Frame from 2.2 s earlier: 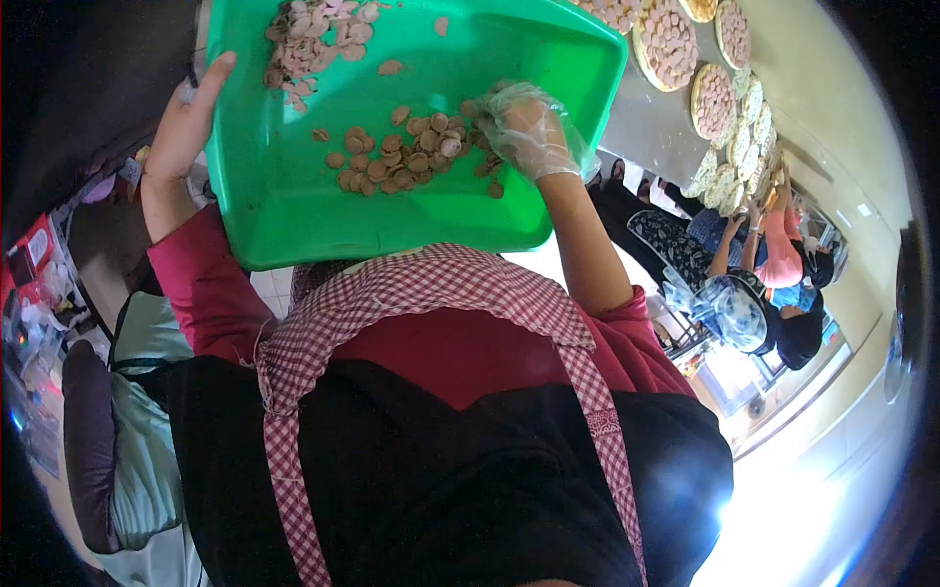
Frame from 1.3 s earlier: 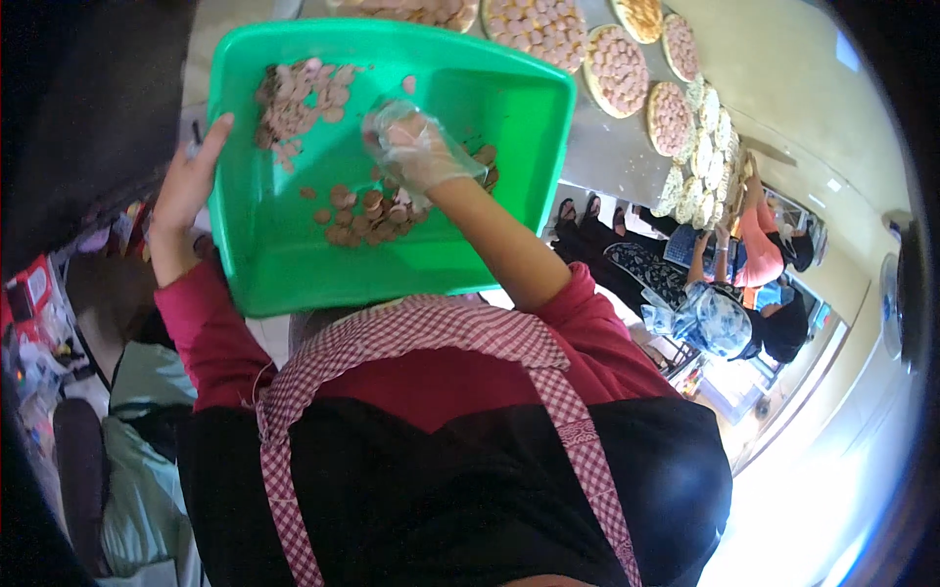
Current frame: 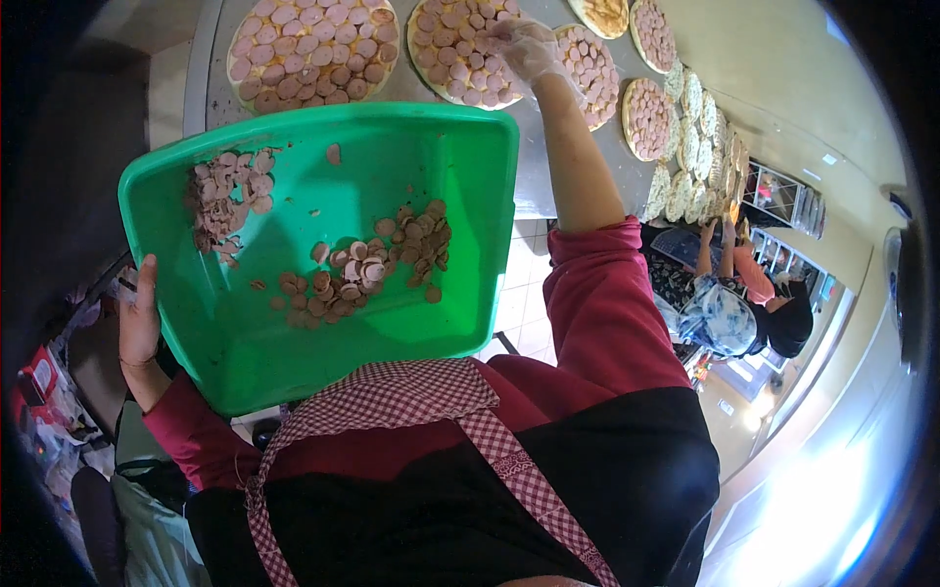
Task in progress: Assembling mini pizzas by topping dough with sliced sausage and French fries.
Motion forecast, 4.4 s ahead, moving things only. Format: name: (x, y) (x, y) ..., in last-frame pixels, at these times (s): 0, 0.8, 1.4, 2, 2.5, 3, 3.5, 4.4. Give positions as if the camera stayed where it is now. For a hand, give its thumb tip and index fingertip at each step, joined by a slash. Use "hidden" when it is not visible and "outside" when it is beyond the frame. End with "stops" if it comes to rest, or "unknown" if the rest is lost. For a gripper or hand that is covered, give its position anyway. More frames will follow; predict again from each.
sausage slice: (333, 153) (333, 153) (346, 148) (540, 42) (514, 38) hidden hidden hidden
right hand: (491, 39)/(492, 29) (399, 170)/(397, 154) (357, 173)/(349, 161) (545, 49)/(543, 44) (508, 37)/(517, 34) (507, 45)/(511, 40) (502, 45)/(514, 38) (530, 30)/(540, 39)

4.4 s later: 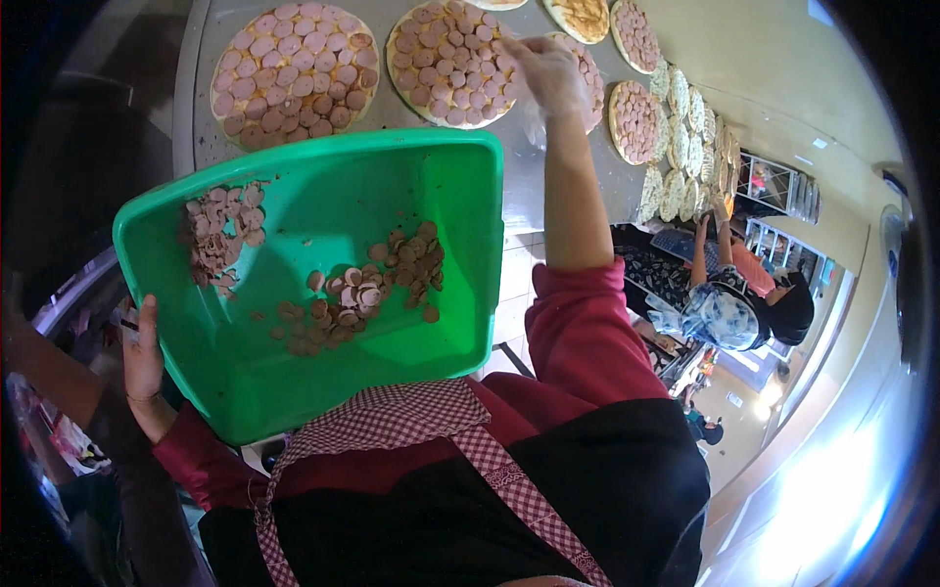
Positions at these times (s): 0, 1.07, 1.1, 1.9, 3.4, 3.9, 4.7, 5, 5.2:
green plastic tub: (316, 279) (324, 275) (327, 271) (253, 288) (252, 330) (257, 318) (263, 292) stops
sauced pizza base with dark specks: (577, 15) (577, 15) (577, 15) (577, 15) (593, 2) (600, 33) (533, 196) (524, 192) (520, 190)
left hand: (144, 301)/(151, 292) (137, 269)/(157, 273) (132, 269)/(152, 272) (116, 304)/(127, 306) (125, 357)/(124, 358) (131, 358)/(131, 352) (125, 339)/(132, 336) stops
right hand: (506, 45)/(517, 53) (480, 285)/(475, 241) (480, 294)/(473, 247) (662, 78)/(629, 71) (628, 13)/outside (632, 51)/(616, 37) (569, 180)/(548, 169) (581, 189)/(545, 178) (609, 179)/(569, 174)

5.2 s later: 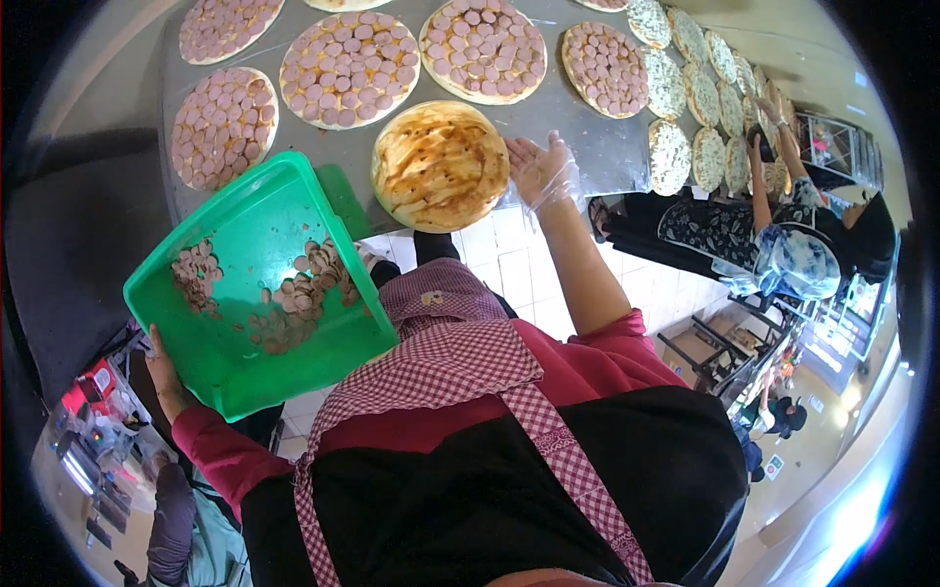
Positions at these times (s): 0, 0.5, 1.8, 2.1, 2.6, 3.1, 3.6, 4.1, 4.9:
green plastic tub: (260, 289) (259, 291) (263, 301) (264, 292) (266, 295) (266, 304) (265, 308) (263, 299) (263, 294)
sauced pizza base: (347, 3) (347, 3) (347, 3) (347, 3) (347, 3) outside outside outside (505, 64)
left hand: (151, 327)/(161, 329) (152, 327)/(165, 326) (157, 341)/(166, 345) (153, 334)/(165, 336) (157, 333)/(169, 333) (162, 344)/(174, 344) (162, 348)/(178, 351) (158, 344)/(171, 340) (155, 337)/(168, 335)
right hand: (555, 133)/(517, 139) (553, 105)/(504, 102) (575, 65)/(555, 61) (539, 194)/(523, 198) outside/(432, 2) outside outside outside (562, 66)/(540, 48)

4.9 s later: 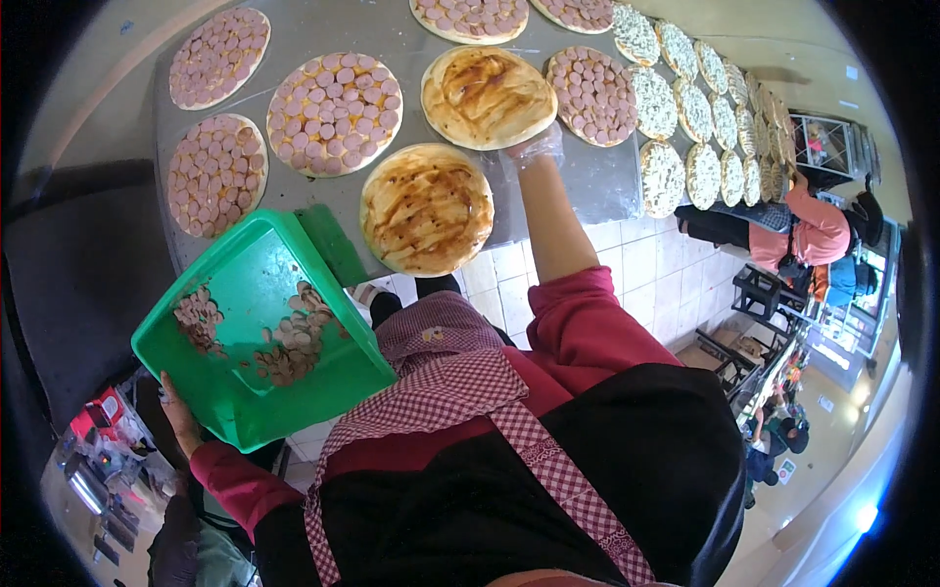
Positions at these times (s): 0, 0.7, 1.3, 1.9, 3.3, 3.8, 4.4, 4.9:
sausage-topped pizza: (333, 114) (333, 114) (333, 114) (332, 112) (317, 100) (338, 13) (317, 58) (317, 58)
right hand: (545, 95)/(522, 77) (512, 129)/(486, 131) (495, 145)/(486, 153) (385, 102)/(379, 105) (374, 84)/(344, 68) (386, 10)/outside (524, 128)/(518, 130) (504, 183)/(457, 189)

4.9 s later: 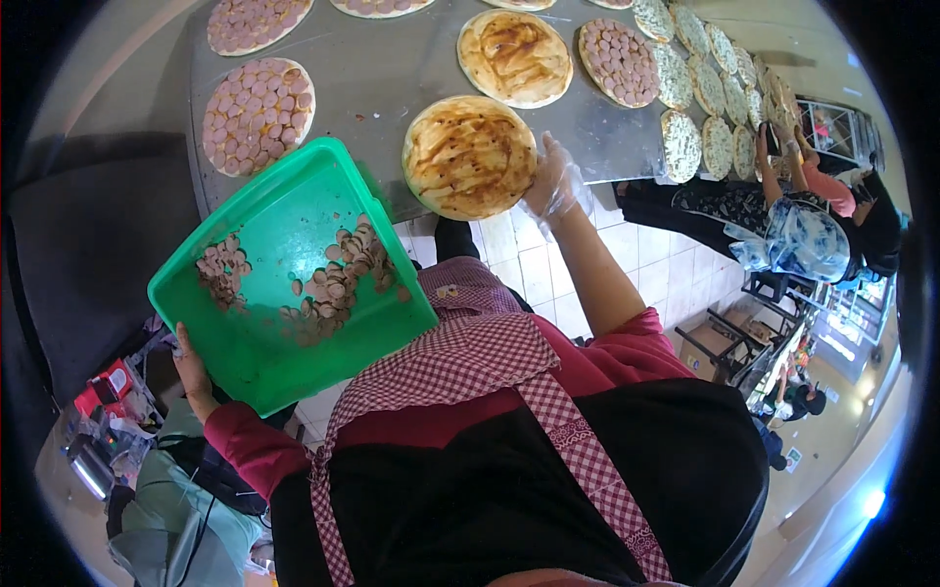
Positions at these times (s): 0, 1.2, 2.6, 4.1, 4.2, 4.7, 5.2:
green plastic tub: (291, 277) (300, 274) (309, 278) (350, 268) (347, 272) (352, 269) (355, 265)
sauced pizza base with dark specks: (470, 157) (374, 86) (357, 89) stops
handful of sausage slices: hidden hidden hidden (414, 215) (414, 215) (418, 208) (378, 235)
left hand: (179, 325)/(192, 326) (187, 327)/(200, 327) (194, 320)/(197, 319) (231, 298)/(246, 310) (225, 302)/(237, 305) (225, 296)/(235, 295) (229, 301)/(240, 311)
right hand: (545, 134)/(500, 139) (487, 69)/(444, 73) (313, 91)/(322, 78) (403, 197)/(397, 189) (419, 202)/(411, 189) (421, 210)/(418, 205) (378, 228)/(375, 225)

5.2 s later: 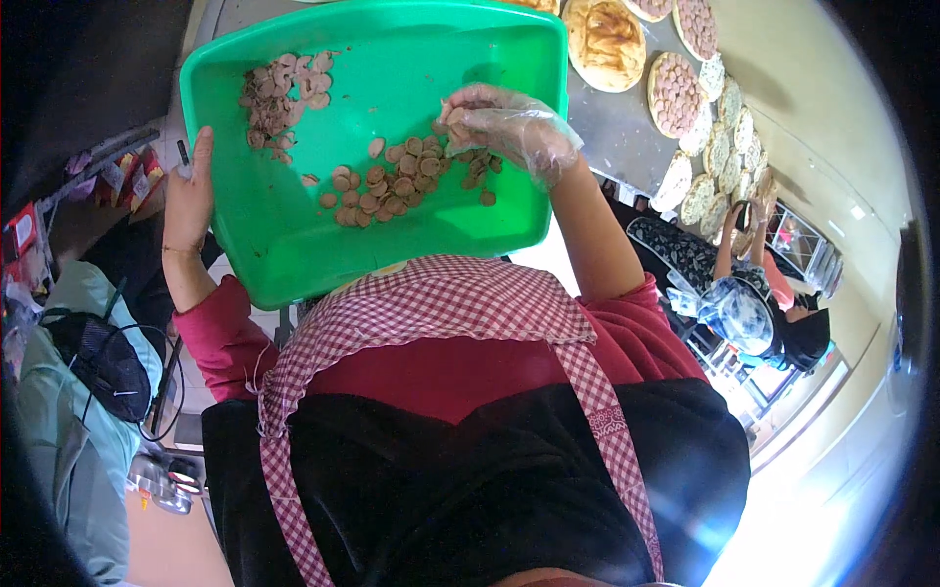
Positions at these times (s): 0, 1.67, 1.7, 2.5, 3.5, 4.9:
green plastic tub: (376, 147) (359, 151) stops
handful of sausage slices: (457, 123) outside outside outside outside outside
left hand: (208, 132)/(204, 156) (190, 133)/(197, 141) (190, 131)/(197, 140) (186, 132)/(183, 134) (188, 136)/(188, 137) (183, 140)/(188, 139)
right hand: (463, 116)/(449, 113) outside outside outside outside outside

